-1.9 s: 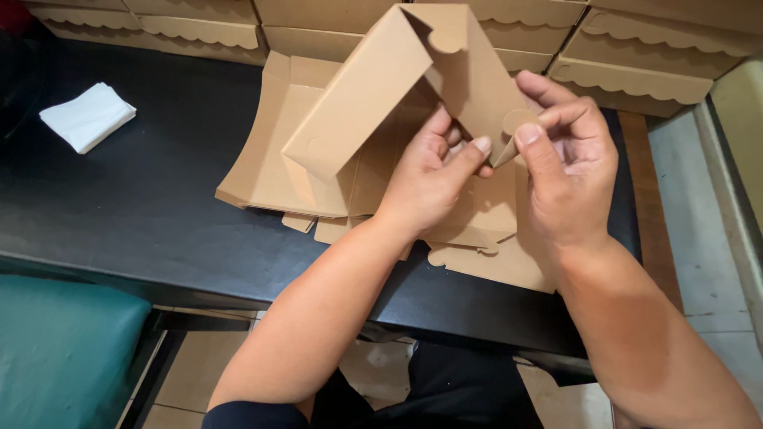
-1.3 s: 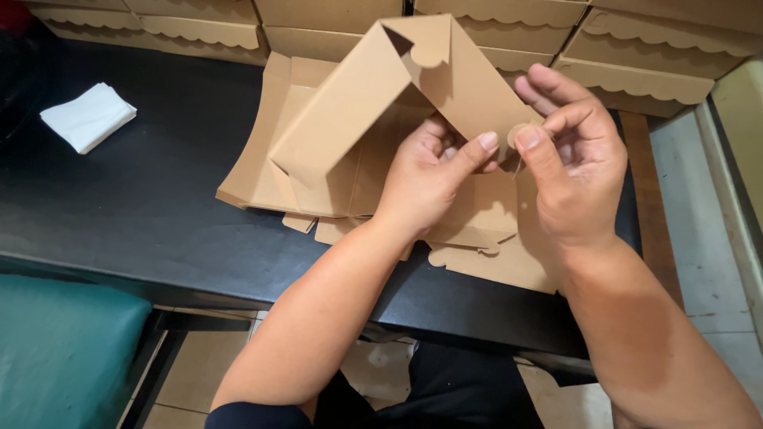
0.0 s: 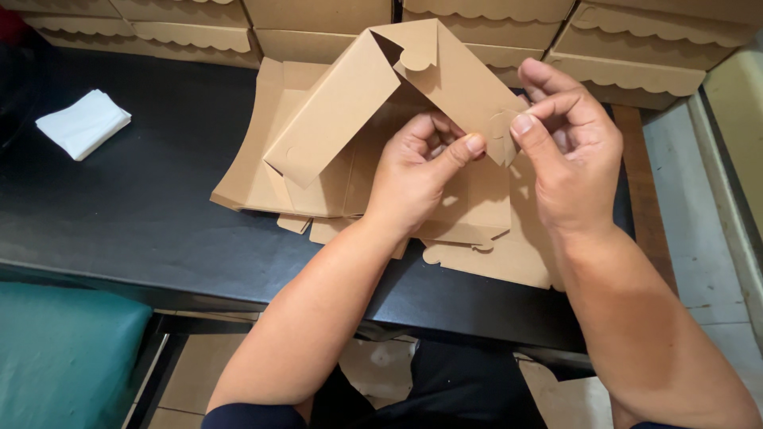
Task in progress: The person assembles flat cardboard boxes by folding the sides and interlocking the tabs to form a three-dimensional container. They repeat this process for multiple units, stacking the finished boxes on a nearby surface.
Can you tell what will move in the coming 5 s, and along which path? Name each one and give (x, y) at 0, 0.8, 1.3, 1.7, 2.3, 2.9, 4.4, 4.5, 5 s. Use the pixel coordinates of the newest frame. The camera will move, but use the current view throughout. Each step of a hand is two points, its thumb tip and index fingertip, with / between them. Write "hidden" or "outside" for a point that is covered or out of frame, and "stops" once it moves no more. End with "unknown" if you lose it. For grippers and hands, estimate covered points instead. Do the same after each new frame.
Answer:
partly folded brown cardboard box: (403, 105) (402, 107) (390, 100) (377, 105) (381, 95) (353, 68) (376, 125) (375, 126) (384, 123)
left hand: (474, 142)/(470, 140) (480, 149)/(473, 141) (469, 141)/(460, 117) (471, 138)/(469, 121) (465, 134)/(461, 112) (352, 108)/(372, 67) (450, 124)/(445, 123) (450, 126)/(449, 123) (447, 118)/(447, 128)
right hand: (520, 120)/(526, 115) (506, 128)/(517, 120) (495, 131)/(519, 111) (498, 119)/(495, 143) (493, 121)/(476, 144) (461, 172)/(486, 73) (507, 115)/(484, 128) (494, 122)/(483, 126) (487, 118)/(493, 119)

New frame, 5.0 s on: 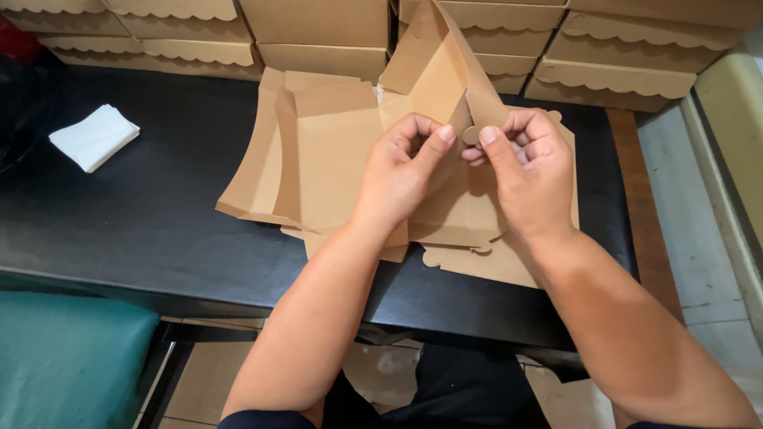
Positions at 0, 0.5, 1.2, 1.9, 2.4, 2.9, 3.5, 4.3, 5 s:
partly folded brown cardboard box: (387, 137) (390, 135) (395, 136) (388, 138) (388, 138) (386, 138) (388, 146) (454, 102) (445, 106)
left hand: (448, 131)/(448, 141) (459, 141)/(457, 143) (463, 146)/(465, 140) (464, 149)/(459, 146) (466, 148)/(461, 135) (467, 150)/(459, 140) (482, 195)/(490, 182) (429, 127)/(431, 90) (421, 177)/(414, 86)
right hand: (487, 130)/(494, 131) (489, 131)/(502, 129) (489, 129)/(505, 124) (489, 132)/(497, 131) (474, 144)/(485, 102) (471, 138)/(476, 120) (542, 97)/(538, 59) (574, 127)/(611, 81) (558, 166)/(539, 131)

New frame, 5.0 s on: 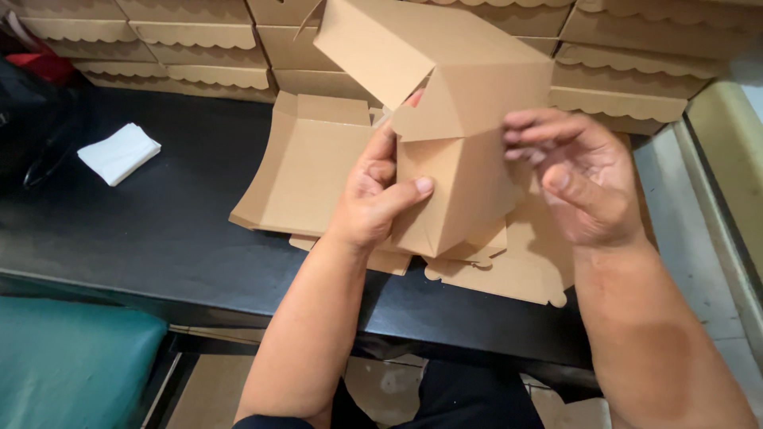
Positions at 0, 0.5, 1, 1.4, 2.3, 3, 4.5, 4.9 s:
partly folded brown cardboard box: (447, 119) (387, 102) (393, 133) (398, 151) (403, 132) (401, 126) (400, 114) (404, 117)
left hand: (424, 186)/(418, 101) (466, 183)/(484, 149) (456, 158)/(457, 134) (460, 174)/(460, 149) (465, 174)/(461, 148) (458, 175)/(462, 154) (463, 169)/(464, 159) (468, 172)/(470, 162)
right hand: (553, 175)/(536, 143) (516, 157)/(496, 172) (493, 164)/(492, 159) (496, 161)/(500, 153) (503, 154)/(510, 152) (493, 162)/(502, 160) (498, 148)/(511, 152) (496, 148)/(507, 149)

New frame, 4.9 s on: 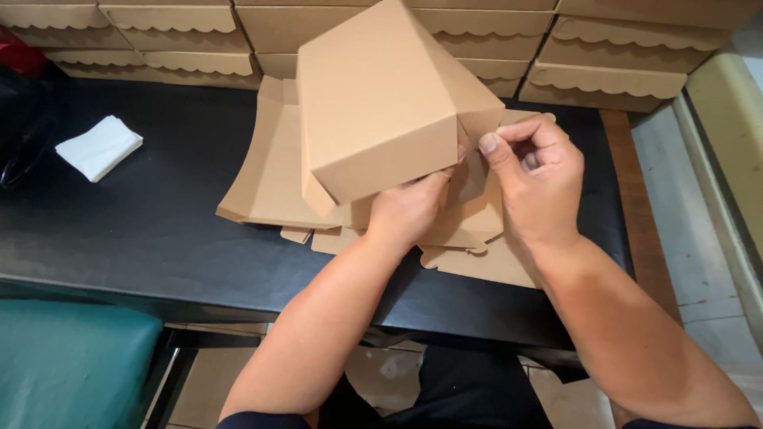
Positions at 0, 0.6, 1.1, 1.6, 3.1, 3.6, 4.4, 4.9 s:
partly folded brown cardboard box: (387, 107) (380, 112) (485, 117) (500, 129) (362, 117) (401, 139) (415, 149) (409, 145)
left hand: (456, 162)/(457, 152) (467, 156)/(455, 136) (459, 190)/(465, 181) (408, 162)/(410, 157) (349, 127)/(354, 105) (418, 134)/(434, 136) (454, 153)/(453, 144) (440, 144)/(454, 125)
right hand: (483, 137)/(494, 137) (472, 157)/(474, 143) (585, 93)/(548, 71) (610, 76)/(566, 33) (466, 238)/(452, 199) (448, 187)/(478, 130) (489, 175)/(487, 158) (487, 175)/(491, 167)

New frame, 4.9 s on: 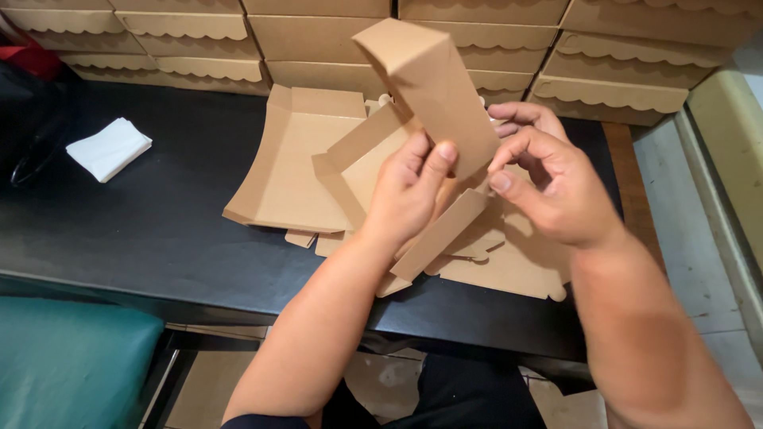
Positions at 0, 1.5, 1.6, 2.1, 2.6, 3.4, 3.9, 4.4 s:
partly folded brown cardboard box: (417, 149) (420, 147) (419, 147) (415, 145) (419, 149) (400, 148) (390, 148) (397, 160)
left hand: (447, 149)/(461, 131) (474, 175)/(477, 155) (474, 176)/(477, 156) (470, 175)/(470, 153) (484, 179)/(482, 148) (481, 175)/(480, 153) (468, 172)/(469, 161) (486, 197)/(479, 183)
right hand: (493, 180)/(497, 172) (501, 150)/(508, 148) (501, 150)/(509, 150) (509, 143)/(513, 141) (496, 151)/(507, 141) (487, 154)/(502, 145) (489, 147)/(492, 146) (469, 219)/(484, 119)

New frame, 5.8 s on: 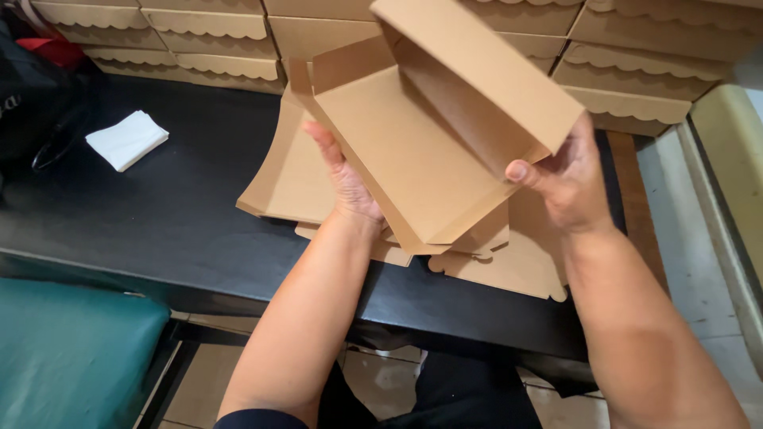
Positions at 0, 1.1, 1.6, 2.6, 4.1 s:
partly folded brown cardboard box: (435, 125) (469, 115) (457, 109) (473, 105) (425, 131)
left hand: (307, 128)/(387, 90) (377, 110)/(422, 110) (370, 112)/(392, 107) (435, 141)/(352, 105) (492, 198)/(476, 200)
right hand: (516, 165)/(540, 97) (590, 122)/(531, 100) (586, 116)/(533, 98) (516, 176)/(516, 121) (509, 187)/(510, 115)

